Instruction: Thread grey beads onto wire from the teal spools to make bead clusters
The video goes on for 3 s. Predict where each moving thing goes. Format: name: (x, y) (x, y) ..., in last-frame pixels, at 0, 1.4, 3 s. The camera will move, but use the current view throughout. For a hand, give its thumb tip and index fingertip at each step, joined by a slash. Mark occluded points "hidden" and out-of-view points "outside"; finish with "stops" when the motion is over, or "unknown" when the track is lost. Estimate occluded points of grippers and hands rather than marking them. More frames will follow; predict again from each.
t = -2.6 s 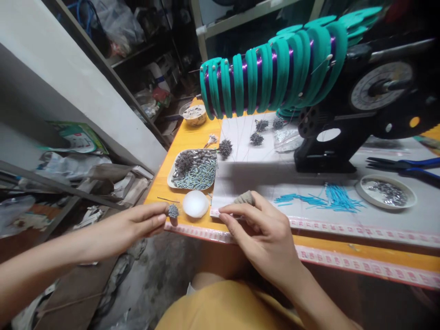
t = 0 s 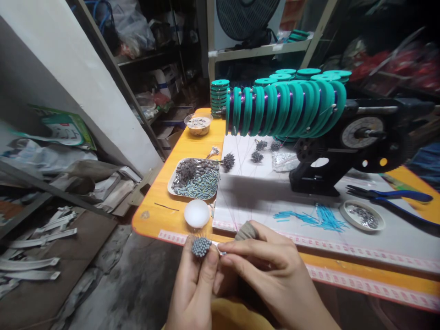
small blue-grey bead bundle: (201, 247) (203, 245) (142, 249)
left hand: (217, 247)/(203, 228) (219, 244)/(208, 232) (163, 240)/(157, 252)
right hand: (231, 251)/(216, 250) (218, 248)/(208, 256) (247, 253)/(235, 251)

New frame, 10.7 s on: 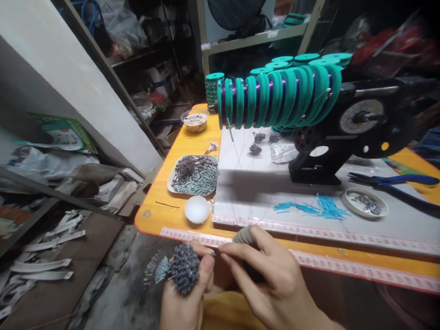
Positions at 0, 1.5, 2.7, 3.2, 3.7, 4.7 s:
small blue-grey bead bundle: (162, 270) (153, 222) (140, 167) (164, 175) (146, 198) (172, 258)
dark grey spiky bead cluster: (185, 268) (163, 217) (169, 214) stops
dark grey spiky bead cluster: (186, 168) (186, 168) (153, 163) (165, 168) stops
thin purple wire: (235, 215) (231, 215) hidden hidden (229, 205) (235, 212)
left hand: (211, 256)/(201, 257) (157, 226)/(162, 207) (154, 167)/(150, 170) (169, 177)/(171, 171) (178, 193)/(175, 189) (218, 257)/(217, 250)

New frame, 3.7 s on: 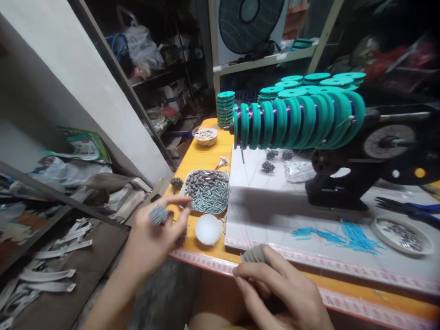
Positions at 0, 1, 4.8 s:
small blue-grey bead bundle: (158, 215) (182, 285) hidden
thin purple wire: (245, 229) (250, 236) (249, 241)
left hand: (191, 212)/(186, 206) (233, 290)/(229, 278) unknown
right hand: (254, 276)/(238, 276) (263, 293)/(261, 306) (252, 289)/(230, 279)

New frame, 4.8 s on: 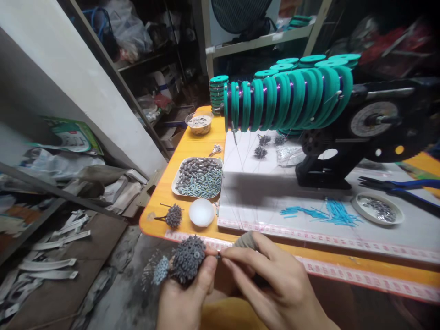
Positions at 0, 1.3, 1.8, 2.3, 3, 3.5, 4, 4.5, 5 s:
small blue-grey bead bundle: hidden (131, 314) (147, 185) (140, 210) (216, 252) (186, 259) (188, 272) (199, 268) (126, 251)
dark grey spiky bead cluster: hidden (174, 290) (158, 182) (165, 180) stops
thin purple wire: (239, 218) hidden (233, 213) (232, 210) (237, 209) (237, 214) (237, 214) (237, 213) (237, 217)

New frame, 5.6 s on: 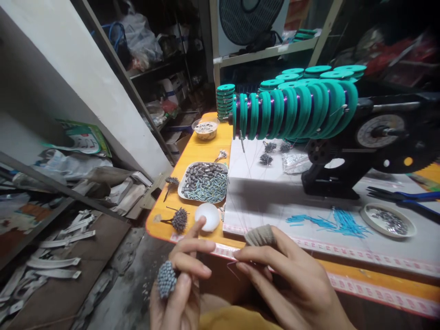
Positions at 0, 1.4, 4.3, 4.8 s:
thin purple wire: (240, 220) (236, 212) (236, 221) (230, 180)
right hand: (254, 261)/(236, 260) (237, 281)/(220, 278) outside/(223, 308) (226, 220)/(226, 217)

